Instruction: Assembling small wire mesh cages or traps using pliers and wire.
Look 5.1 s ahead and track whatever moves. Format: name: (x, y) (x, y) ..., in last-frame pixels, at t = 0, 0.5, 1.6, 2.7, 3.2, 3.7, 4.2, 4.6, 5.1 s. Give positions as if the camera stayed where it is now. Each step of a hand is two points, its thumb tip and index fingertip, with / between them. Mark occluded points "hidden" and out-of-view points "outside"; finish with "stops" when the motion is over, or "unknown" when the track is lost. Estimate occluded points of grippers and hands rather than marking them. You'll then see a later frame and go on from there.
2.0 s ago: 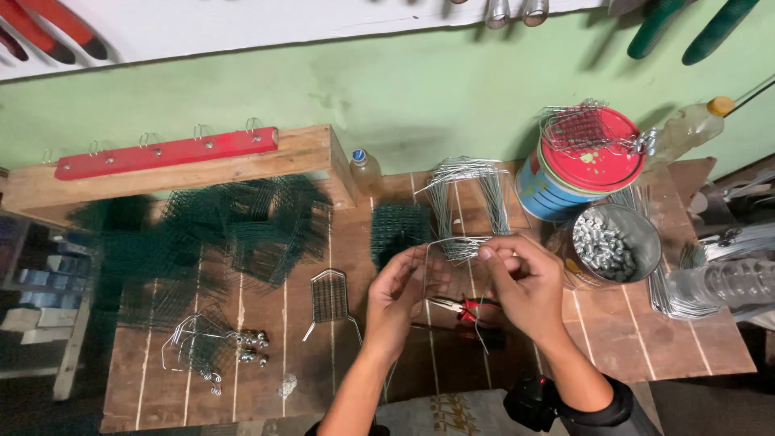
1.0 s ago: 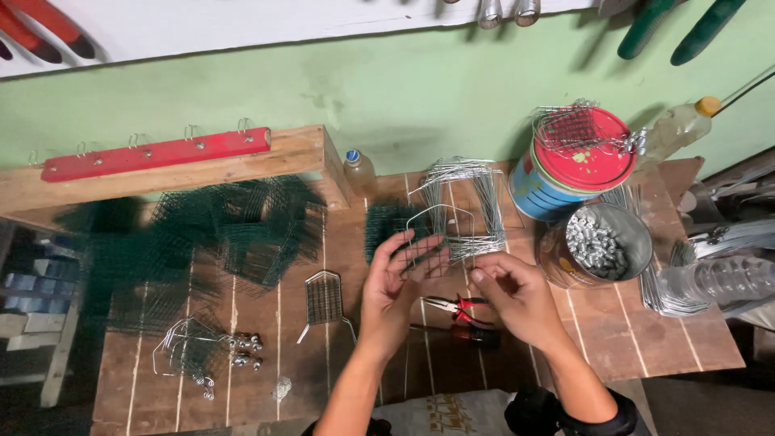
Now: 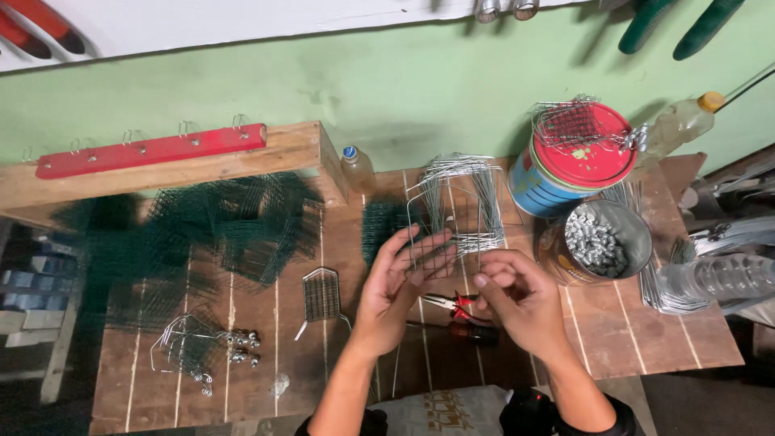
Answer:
bent wire frame with mesh panel: (442, 230) (444, 231) (439, 237) (446, 245) (458, 256) stops
left hand: (423, 279)/(417, 226) (424, 278)/(415, 223) (412, 303)/(409, 229) (417, 308)/(397, 224) (426, 312)/(419, 244) (426, 319)/(423, 249) (420, 318)/(409, 243) (420, 323)/(417, 251) (425, 318)/(425, 254)
right hand: (479, 282)/(481, 263) (479, 282)/(480, 277) (484, 287)/(479, 270) (477, 280)/(484, 257) (485, 243)/(498, 246) (493, 237)/(505, 253) (486, 241)/(497, 245) (493, 241)/(491, 229) (498, 233)/(493, 223)

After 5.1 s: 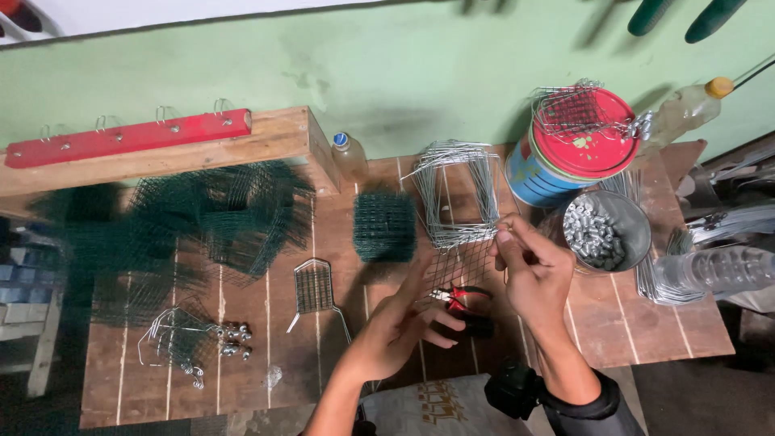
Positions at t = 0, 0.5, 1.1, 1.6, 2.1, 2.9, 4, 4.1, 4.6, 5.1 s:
bent wire frame with mesh panel: (461, 259) (456, 253) (460, 256) (459, 254) (461, 253) (456, 264) (349, 305) (349, 305) (363, 284) (350, 280)
left hand: (425, 321)/(425, 256) (417, 325)/(394, 237) (414, 317)/(400, 243) (419, 313)/(395, 243) (414, 322)/(392, 242) (426, 309)/(411, 251) (333, 354)/(304, 316) (332, 353)/(295, 313) (336, 328)/(339, 291) (316, 313)/(332, 281)
right hand: (503, 232)/(497, 221) (490, 254)/(494, 235) (519, 231)/(510, 253) (533, 225)/(506, 244) (514, 234)/(506, 240) (493, 245)/(498, 225) (389, 331)/(388, 336) (392, 330)/(392, 334) (405, 312)/(403, 312) (412, 308)/(407, 299)

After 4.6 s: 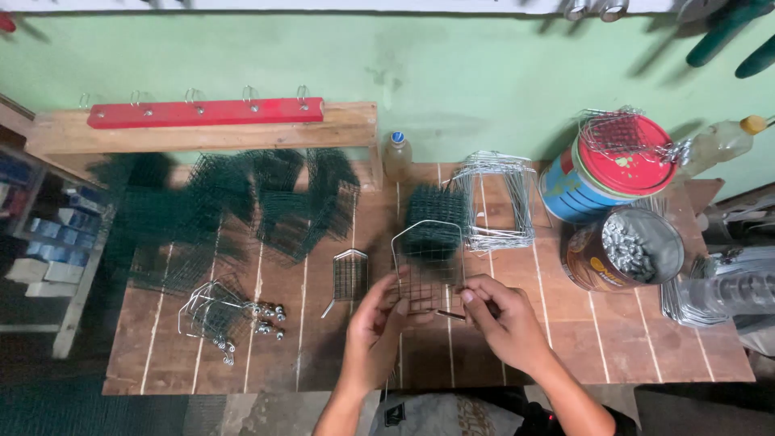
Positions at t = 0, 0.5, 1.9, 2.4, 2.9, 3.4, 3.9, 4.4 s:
bent wire frame with mesh panel: (429, 266) (422, 258) (427, 252) (434, 245) (440, 242) (443, 238) (440, 236) (435, 232)
left hand: (404, 303)/(407, 269) (395, 283)/(410, 256) (385, 272)/(397, 254) (410, 277)/(411, 242) (416, 286)/(424, 241) (413, 287)/(420, 237) (414, 279)/(420, 235) (409, 270)/(415, 234)
right hand: (466, 296)/(462, 297) (475, 292)/(469, 284) (461, 297)/(458, 295) (469, 293)/(466, 294) (480, 288)/(477, 290) (483, 289)/(479, 288) (484, 285)/(476, 281) (478, 281)/(474, 281)

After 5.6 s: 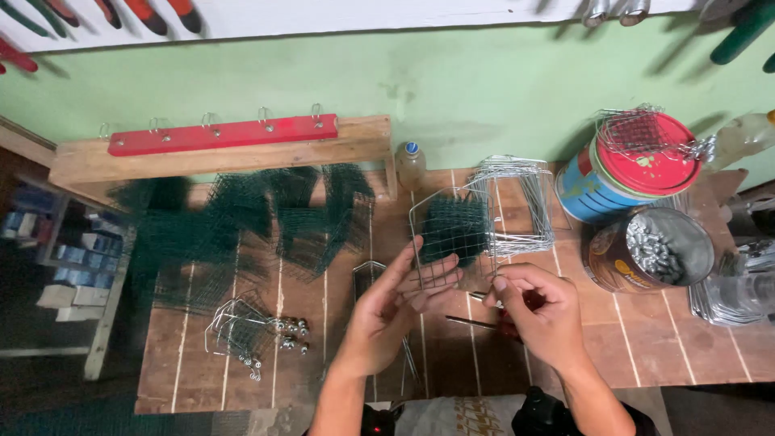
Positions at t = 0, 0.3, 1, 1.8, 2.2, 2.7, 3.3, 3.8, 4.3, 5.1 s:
bent wire frame with mesh panel: (451, 239) (445, 237) (448, 236) (451, 239) (460, 241) (461, 242) (479, 254) (490, 248) (491, 257) (484, 268)
left hand: (421, 311)/(417, 239) (419, 303)/(414, 236) (423, 302)/(413, 245) (422, 300)/(421, 242) (430, 302)/(430, 243) (431, 305)/(424, 248) (440, 307)/(442, 252) (441, 292)/(446, 274) (440, 292)/(442, 285) (418, 306)/(427, 293)
right hand: (501, 284)/(494, 279) (494, 284)/(488, 277) (498, 279)/(493, 277) (506, 280)/(497, 284) (506, 278)/(503, 287) (525, 278)/(513, 281) (541, 274)/(509, 265) (518, 281)/(512, 278) (514, 297)/(513, 306) (501, 315)/(500, 329)

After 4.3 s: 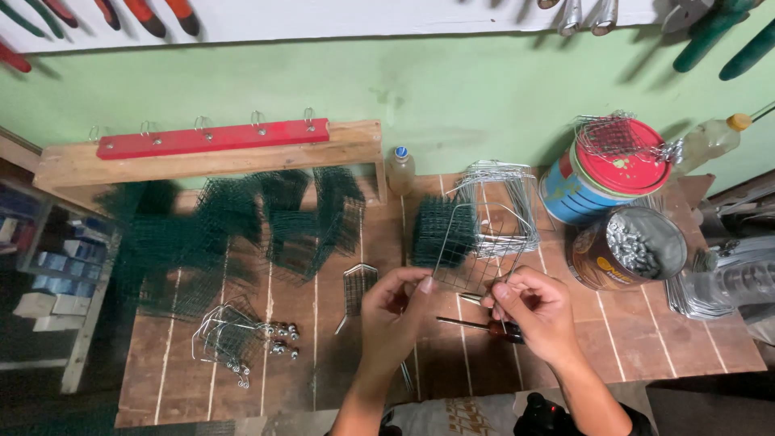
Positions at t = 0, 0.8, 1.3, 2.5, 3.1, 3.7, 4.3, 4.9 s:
bent wire frame with mesh panel: (477, 251) (470, 259) (472, 261) (466, 255) (458, 247) (463, 251) (458, 256) (449, 237)
left hand: (428, 284)/(431, 278) (407, 296)/(415, 283) (411, 291)/(419, 293) (418, 288)/(417, 296) (413, 272)/(409, 272) (420, 272)/(416, 273) (417, 277)/(408, 281) (437, 304)/(432, 292)
right hand: (500, 289)/(499, 299) (487, 306)/(487, 319) (497, 301)/(495, 313) (485, 292)/(486, 309) (474, 294)/(478, 310) (476, 295)/(482, 312) (495, 290)/(490, 276) (495, 251)/(488, 245)

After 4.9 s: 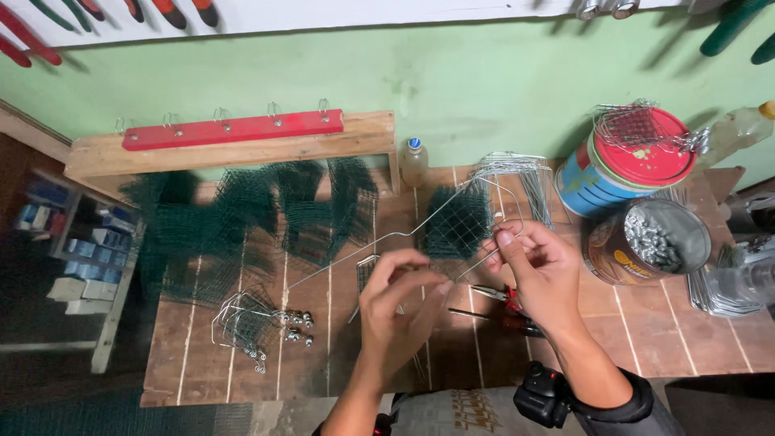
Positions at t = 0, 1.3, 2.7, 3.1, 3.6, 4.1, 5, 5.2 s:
bent wire frame with mesh panel: (458, 223) (458, 235) (458, 250) (459, 255) (460, 255) (459, 260) (462, 257) (461, 253)
left hand: (443, 288)/(439, 276) (474, 278)/(477, 261) (474, 291)/(473, 276) (473, 297)/(472, 282) (469, 297)/(469, 280) (476, 294)/(478, 280) (474, 284)/(473, 269) (436, 256)/(404, 244)
right hand: (503, 238)/(496, 232) (504, 253)/(500, 273) (507, 292)/(504, 275) (505, 296)/(503, 287) (504, 297)/(503, 291) (502, 292)/(507, 288) (499, 270)/(504, 273) (503, 265)/(505, 271)

